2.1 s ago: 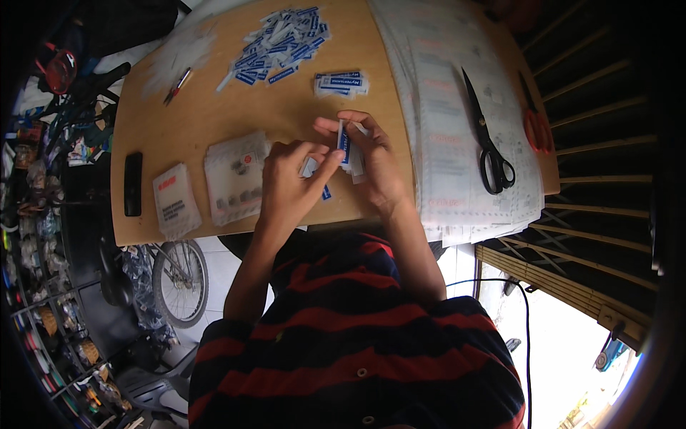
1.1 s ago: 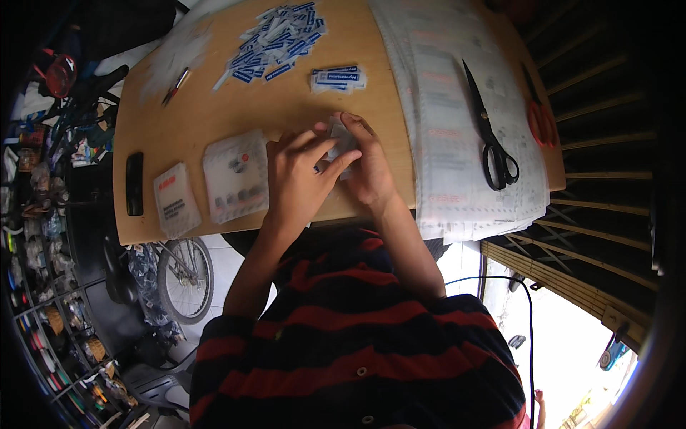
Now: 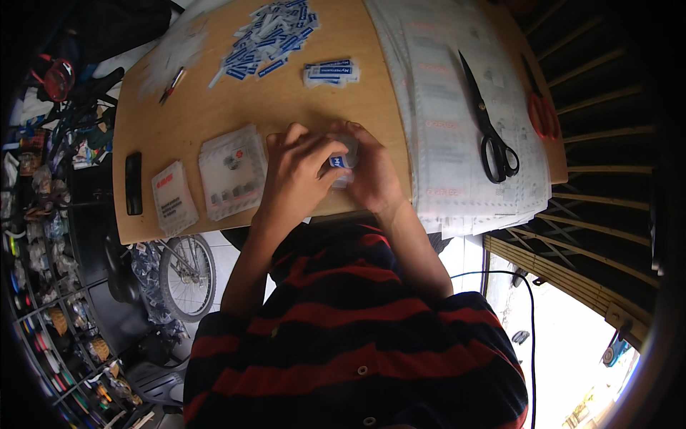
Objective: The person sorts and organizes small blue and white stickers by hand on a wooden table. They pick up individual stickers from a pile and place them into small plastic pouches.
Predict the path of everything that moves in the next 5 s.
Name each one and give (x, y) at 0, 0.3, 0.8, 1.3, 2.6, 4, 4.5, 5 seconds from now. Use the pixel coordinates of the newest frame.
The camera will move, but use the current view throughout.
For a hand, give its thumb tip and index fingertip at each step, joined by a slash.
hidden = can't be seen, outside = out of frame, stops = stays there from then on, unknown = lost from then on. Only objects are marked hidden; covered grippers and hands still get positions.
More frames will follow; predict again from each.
bunch of blue and white stickers: (345, 157) (345, 158) (364, 154) (346, 157) (345, 164) (331, 159) (319, 156) (311, 152)
single blue and white sticker: (337, 162) (328, 181) (331, 183) (340, 154) hidden hidden hidden hidden
left hand: (336, 172)/(340, 151) (342, 199)/(344, 157) (319, 192)/(323, 174) (327, 167)/(327, 157) (341, 165)/(340, 149) (331, 181)/(322, 163) (319, 175)/(305, 163) (320, 184)/(304, 166)
right hand: (352, 125)/(338, 124) (349, 129)/(340, 122) (371, 118)/(361, 115) (358, 127)/(347, 118) (353, 125)/(336, 127) (348, 113)/(309, 120) (335, 128)/(316, 139) (314, 144)/(313, 152)

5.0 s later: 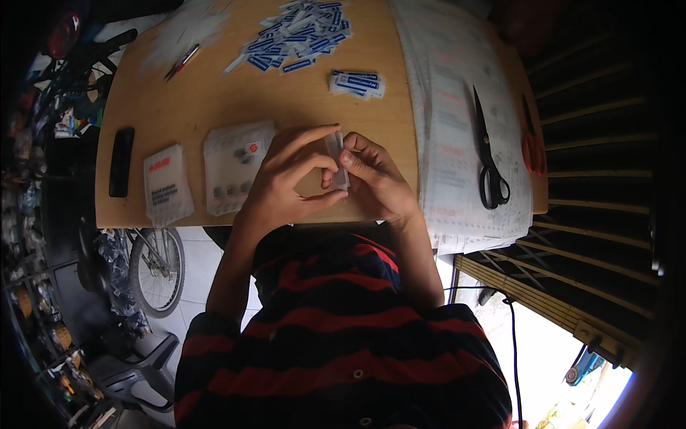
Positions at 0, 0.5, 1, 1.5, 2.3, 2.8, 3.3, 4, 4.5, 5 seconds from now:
bunch of blue and white stickers: (338, 159) (340, 156) (356, 83) (357, 82) hidden hidden hidden hidden hidden hidden
left hand: (339, 192)/(330, 171) (342, 186)/(327, 172) (331, 192)/(306, 164) (318, 202)/(302, 180) (339, 89)/(343, 70) (346, 98)/(349, 75) (350, 98)/(354, 80) stops
right hand: (344, 152)/(338, 159) (341, 160)/(340, 158) (362, 109)/(363, 100) (367, 85)/(365, 74) (368, 97)/(364, 77) (388, 92)/(389, 81) (381, 94)/(384, 90) (369, 98)/(367, 83) (391, 95)/(392, 92) (388, 94)/(384, 95)

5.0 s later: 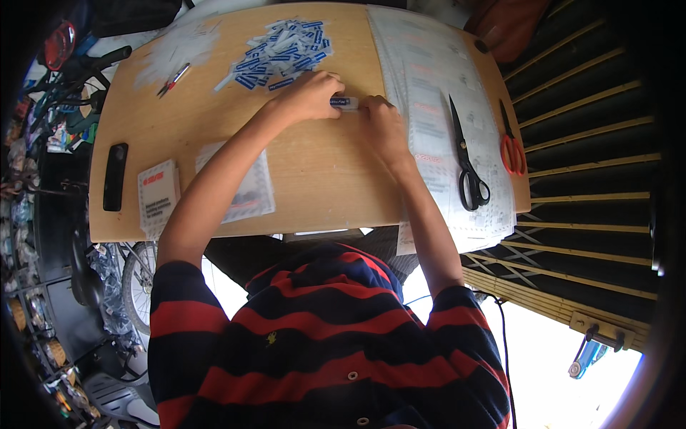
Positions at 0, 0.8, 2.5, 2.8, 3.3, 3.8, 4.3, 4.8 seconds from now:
bunch of blue and white stickers: hidden hidden (313, 42) (318, 70) (327, 140) (326, 191) (327, 200) (347, 203)
left hand: (333, 112)/(333, 98) (315, 112)/(320, 96) (292, 43)/(293, 44) (310, 71)/(314, 72) (337, 149)/(336, 143) (333, 190)/(329, 189) (337, 207)/(332, 199) (345, 227)/(344, 211)
right hand: (367, 107)/(364, 109) (348, 112)/(346, 96) (316, 52)/(319, 51) (318, 78)/(317, 78) (337, 158)/(343, 138) (392, 181)/(354, 175) (370, 183)/(345, 183) (333, 206)/(346, 170)

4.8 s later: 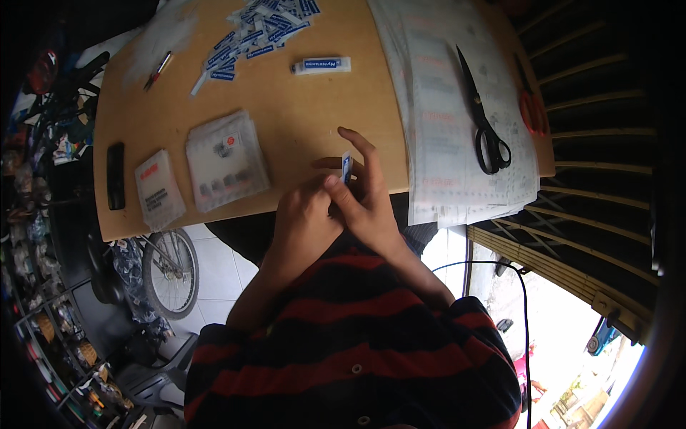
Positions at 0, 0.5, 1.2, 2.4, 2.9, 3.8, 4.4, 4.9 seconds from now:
bunch of blue and white stickers: (346, 172) (343, 200) (339, 203) (350, 135) (324, 68) (324, 73) (320, 79) (320, 79)
left hand: (347, 198)/(345, 180) (348, 256)/(333, 218) (334, 237)/(337, 213) (330, 160)/(327, 147) (315, 71)/(318, 66) (242, 65)/(240, 41) (236, 86)/(235, 51) (232, 61)/(230, 50)
right hand: (329, 177)/(342, 135) (339, 176)/(341, 153) (346, 169)/(333, 172) (349, 130)/(337, 111) (345, 73)/(338, 63) (326, 61)/(326, 48) (252, 68)/(245, 49) (239, 51)/(237, 44)

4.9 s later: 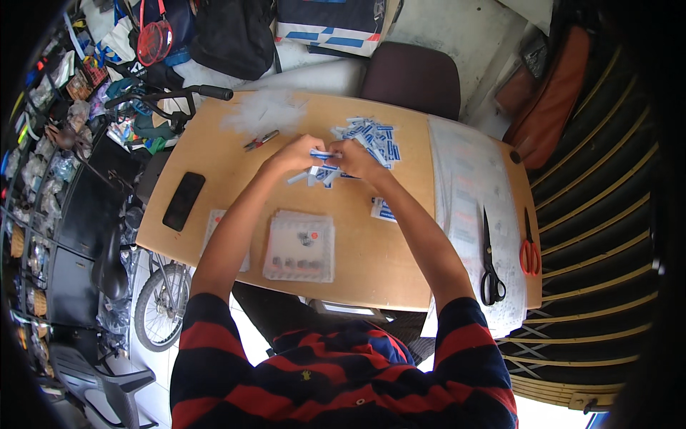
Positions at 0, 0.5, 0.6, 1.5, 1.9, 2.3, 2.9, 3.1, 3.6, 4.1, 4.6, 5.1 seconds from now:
bunch of blue and white stickers: (324, 159) (340, 141) (345, 153) (387, 316) (383, 312) (382, 309) (373, 288) (371, 291) (366, 289) (367, 283) (369, 291) (373, 289)
left hand: (321, 168)/(321, 158) (343, 145)/(344, 145) (351, 165)/(352, 162) (373, 355)/(383, 328) (372, 346)/(379, 319) (371, 339)/(380, 310) (368, 319)/(373, 294) (365, 318)/(372, 296) (360, 308)/(362, 290) (363, 299)/(367, 287) (370, 310)/(384, 276) (379, 316)/(399, 249)
right hand: (329, 162)/(328, 155) (346, 143)/(342, 147) (353, 165)/(347, 171) (407, 291)/(386, 276) (406, 288)/(382, 282) (396, 281)/(382, 278) (407, 266)/(369, 254) (405, 262)/(368, 255) (393, 256)/(353, 264) (395, 259)/(355, 264) (381, 283)/(366, 281) (378, 283)/(370, 277)

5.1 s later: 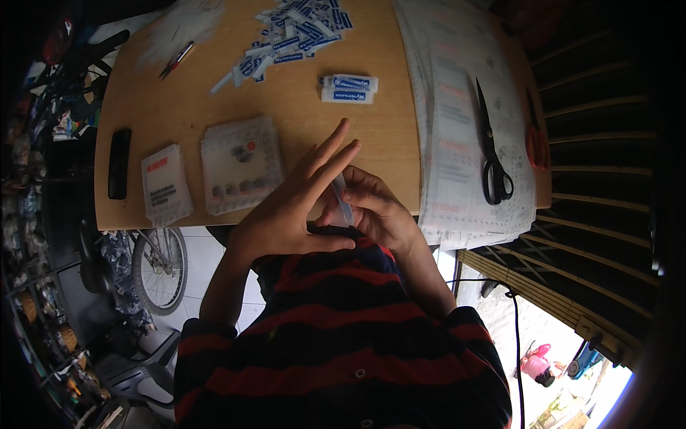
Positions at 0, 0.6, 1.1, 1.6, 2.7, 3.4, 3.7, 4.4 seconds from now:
bunch of blue and white stickers: (342, 199) (333, 209) (336, 164) (336, 89) hidden (356, 91) stops
bunch of blue and white stickers: hidden hidden hidden hidden (250, 69) (255, 70) (269, 62) (286, 69)
left hand: (352, 238)/(362, 144) (330, 188)/(347, 166) (328, 161)/(328, 154) (323, 96)/(321, 89) (243, 80)/(240, 60) (252, 83)/(242, 50) (285, 79)/(275, 50) (273, 66)/(285, 47)
right hand: (345, 192)/(334, 185) (346, 201)/(329, 192) (351, 170)/(355, 161) (358, 91)/(355, 83) (270, 69)/(254, 67) (259, 61)/(256, 61) (274, 58)/(274, 59) (287, 62)/(284, 61)

